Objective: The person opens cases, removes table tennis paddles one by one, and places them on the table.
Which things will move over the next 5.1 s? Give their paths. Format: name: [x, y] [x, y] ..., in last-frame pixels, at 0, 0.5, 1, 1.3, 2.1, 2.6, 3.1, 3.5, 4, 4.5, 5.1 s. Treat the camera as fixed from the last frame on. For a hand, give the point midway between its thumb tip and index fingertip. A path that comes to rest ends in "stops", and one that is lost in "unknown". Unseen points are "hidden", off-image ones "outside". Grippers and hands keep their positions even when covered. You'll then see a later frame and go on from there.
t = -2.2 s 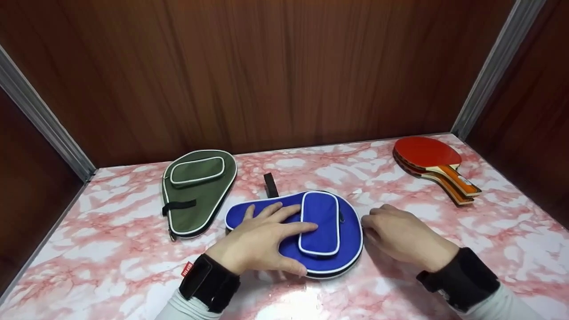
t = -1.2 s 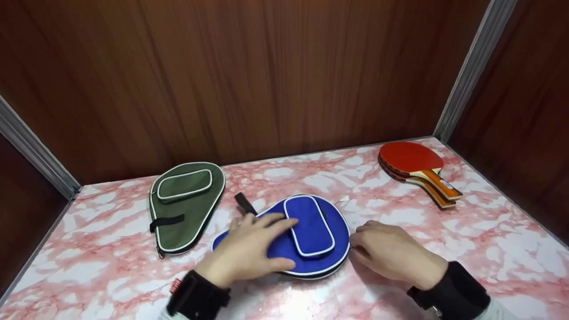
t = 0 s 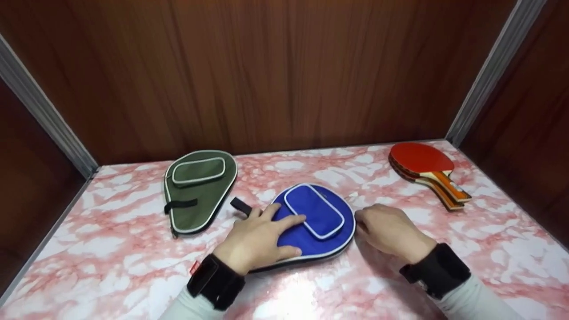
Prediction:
left hand: [308, 230] [309, 231] [308, 231] [308, 232] [311, 226] [316, 232] [316, 232] [316, 232] [323, 248] [329, 254] [329, 254]
right hand: [363, 226] [363, 226] [363, 227] [363, 234] [356, 240] [356, 223] [353, 232] [350, 237] [353, 233] [354, 235] [353, 248]

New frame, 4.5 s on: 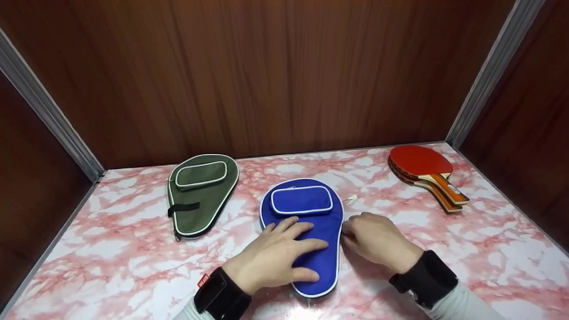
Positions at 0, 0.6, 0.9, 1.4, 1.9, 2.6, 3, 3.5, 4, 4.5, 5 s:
blue paddle case: [305, 231] [305, 231] [305, 231] [305, 231] [305, 231] [300, 231] [300, 231] [299, 231] [298, 231] [300, 210] [299, 209]
left hand: [327, 256] [327, 257] [327, 257] [327, 256] [328, 256] [325, 254] [325, 253] [324, 251] [324, 251] [324, 229] [325, 227]
right hand: [352, 237] [351, 251] [349, 255] [350, 262] [352, 266] [354, 261] [360, 273] [357, 288] [353, 294] [362, 254] [351, 263]

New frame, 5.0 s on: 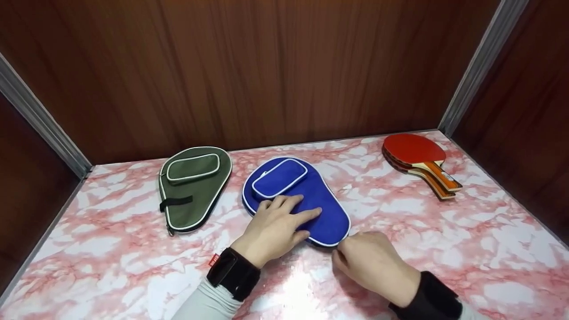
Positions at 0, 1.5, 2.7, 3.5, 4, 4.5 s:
blue paddle case: [294, 200] [294, 202] [295, 214] [284, 213] [271, 215] [263, 213]
left hand: [320, 217] [334, 208] [309, 221] [278, 212] [249, 220] [229, 226]
right hand: [347, 253] [360, 215] [342, 216] [338, 226] stops

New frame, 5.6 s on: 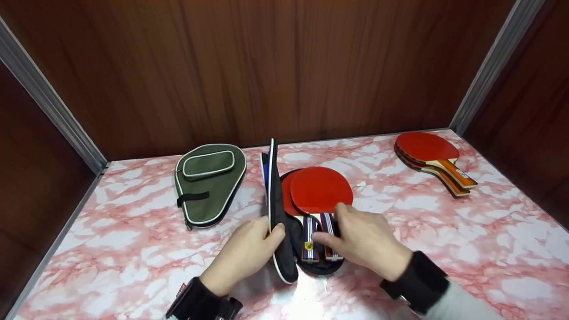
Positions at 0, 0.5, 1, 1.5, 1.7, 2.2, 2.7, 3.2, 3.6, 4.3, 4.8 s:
red paddle with blue-striped handle: [324, 203] [317, 201] [318, 197] [330, 181] [348, 172] [364, 161] [364, 161] [368, 161] [368, 163] [368, 163] [365, 167]
right hand: [333, 227] [344, 227] [346, 218] [362, 204] [376, 194] [386, 180] [387, 176] [390, 179] [389, 180] [389, 184] [389, 187]

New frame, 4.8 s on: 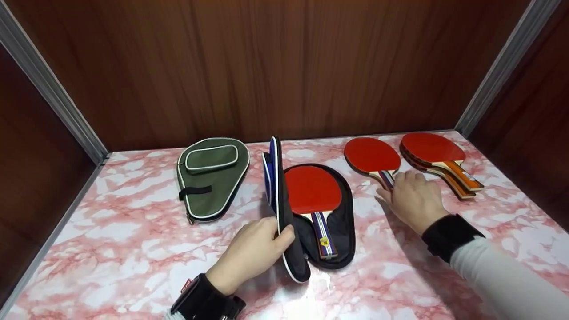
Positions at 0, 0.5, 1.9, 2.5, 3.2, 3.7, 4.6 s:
red paddle with blue-striped handle: [314, 201] [314, 201] [315, 201] [320, 196] [361, 164] [382, 158] [380, 159]
right hand: [394, 187] [342, 213] [333, 224] [342, 214] [382, 185] [398, 177] [396, 182]

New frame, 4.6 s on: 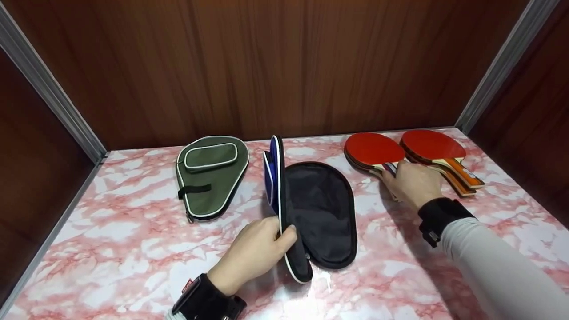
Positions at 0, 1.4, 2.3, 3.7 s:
blue paddle case: [299, 213] [300, 213] [320, 207] hidden
left hand: [292, 233] [293, 232] [329, 221] unknown

